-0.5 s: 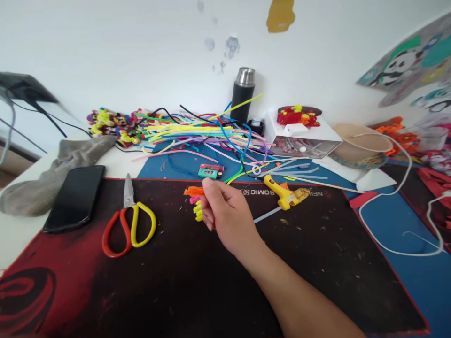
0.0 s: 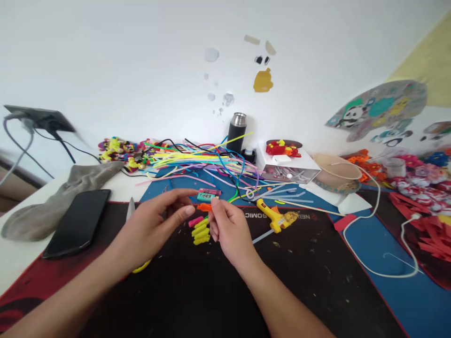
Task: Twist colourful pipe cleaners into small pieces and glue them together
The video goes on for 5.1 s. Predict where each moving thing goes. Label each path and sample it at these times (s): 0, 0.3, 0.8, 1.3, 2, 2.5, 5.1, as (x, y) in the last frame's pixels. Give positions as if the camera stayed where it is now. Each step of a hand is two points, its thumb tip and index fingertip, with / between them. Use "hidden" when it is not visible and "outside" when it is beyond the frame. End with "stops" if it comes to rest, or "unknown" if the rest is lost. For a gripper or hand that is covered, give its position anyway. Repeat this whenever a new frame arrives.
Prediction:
orange pipe cleaner piece: (204, 207) (200, 212) (197, 209) (200, 215) (199, 216) (197, 217) (200, 213)
right hand: (210, 194)/(210, 219) (206, 200)/(207, 223) (203, 202)/(202, 223) stops

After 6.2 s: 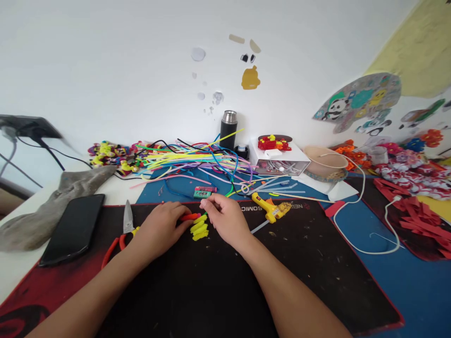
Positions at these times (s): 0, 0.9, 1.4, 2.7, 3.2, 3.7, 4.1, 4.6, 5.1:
black smartphone: (73, 228) (73, 228) (82, 214) (77, 204) (74, 210) stops
orange pipe cleaner piece: (190, 217) (189, 207) (188, 201) stops
yellow pipe cleaner piece: (199, 221) (199, 221) (199, 221) (199, 221) (199, 221) (199, 221) (199, 221) (199, 221) (187, 213)
left hand: (193, 218)/(191, 219) (202, 222)/(204, 215) (104, 216)/(79, 203) (94, 196)/(76, 194) (58, 213)/(66, 217) (146, 193)/(145, 182) (176, 193)/(178, 192) (195, 228)/(193, 222) (195, 217)/(192, 221)
right hand: (202, 200)/(200, 209) (202, 199)/(201, 208) (197, 205)/(198, 215) (187, 219)/(187, 225) (183, 225)/(185, 234) (195, 206)/(196, 217) (203, 199)/(204, 209) (202, 199)/(204, 210) (198, 207)/(199, 217)

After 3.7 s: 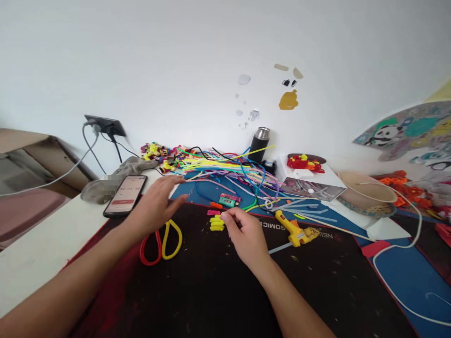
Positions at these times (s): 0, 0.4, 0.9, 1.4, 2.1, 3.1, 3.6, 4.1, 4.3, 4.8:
yellow pipe cleaner piece: (217, 219) (217, 219) (217, 219) (218, 217) (219, 207) (222, 216) (229, 207) (224, 207) (218, 211) (203, 207)
yellow pipe cleaner piece: (217, 223) (217, 223) (217, 223) (217, 223) (217, 223) (220, 219) (221, 217) (221, 218) (219, 212) (208, 207)
left hand: (184, 191)/(184, 182) (206, 196)/(207, 195) (217, 232)/(216, 226) (219, 222)/(214, 224) (216, 209)/(216, 206) (218, 216)/(217, 218) (216, 225)/(211, 226) (223, 211)/(226, 207) (222, 213)/(224, 212) (214, 205)/(212, 208)
right hand: (223, 212)/(222, 222) (231, 206)/(229, 216) (229, 207)/(228, 216) (224, 213)/(223, 222) (225, 211)/(223, 218) (219, 217)/(217, 227) (227, 206)/(225, 216) (229, 204)/(225, 216) (226, 207)/(221, 219) (232, 214)/(233, 226)

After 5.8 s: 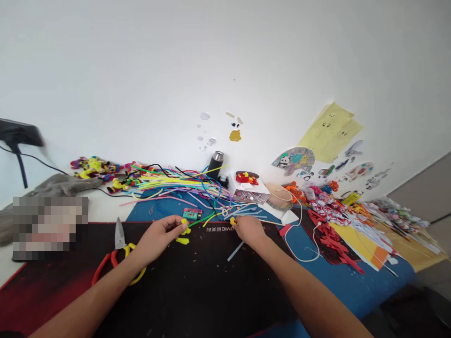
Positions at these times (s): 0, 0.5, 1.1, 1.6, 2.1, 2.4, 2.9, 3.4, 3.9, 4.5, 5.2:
yellow hot glue gun: (234, 222) (237, 220) (210, 218) (196, 203) (201, 201) (209, 209) (222, 211) (218, 215) (214, 217) stops
yellow pipe cleaner piece: (185, 223) (191, 229) (194, 232) (179, 217) (179, 216) (188, 227) (188, 225) (180, 214) stops
yellow pipe cleaner piece: (185, 224) (191, 231) (195, 234) (182, 219) (181, 220) (190, 230) (189, 227) (181, 216) (180, 215) (177, 216) (181, 217)
left hand: (193, 223)/(183, 231) (196, 229)/(192, 235) (200, 235)/(197, 238) (184, 216)/(183, 220) (182, 217)/(184, 216) (192, 226)/(193, 227) (193, 224)/(192, 229) (185, 215)/(181, 218) (184, 214)/(177, 215) (182, 212)/(179, 207) (188, 219)/(183, 210)
right hand: (235, 225)/(238, 224) (232, 230)/(234, 226) (206, 235)/(201, 229) (191, 234)/(183, 229) (196, 219)/(191, 215) (204, 207)/(195, 211) (220, 208)/(210, 213) (215, 211)/(204, 222) (210, 217)/(199, 230) stops

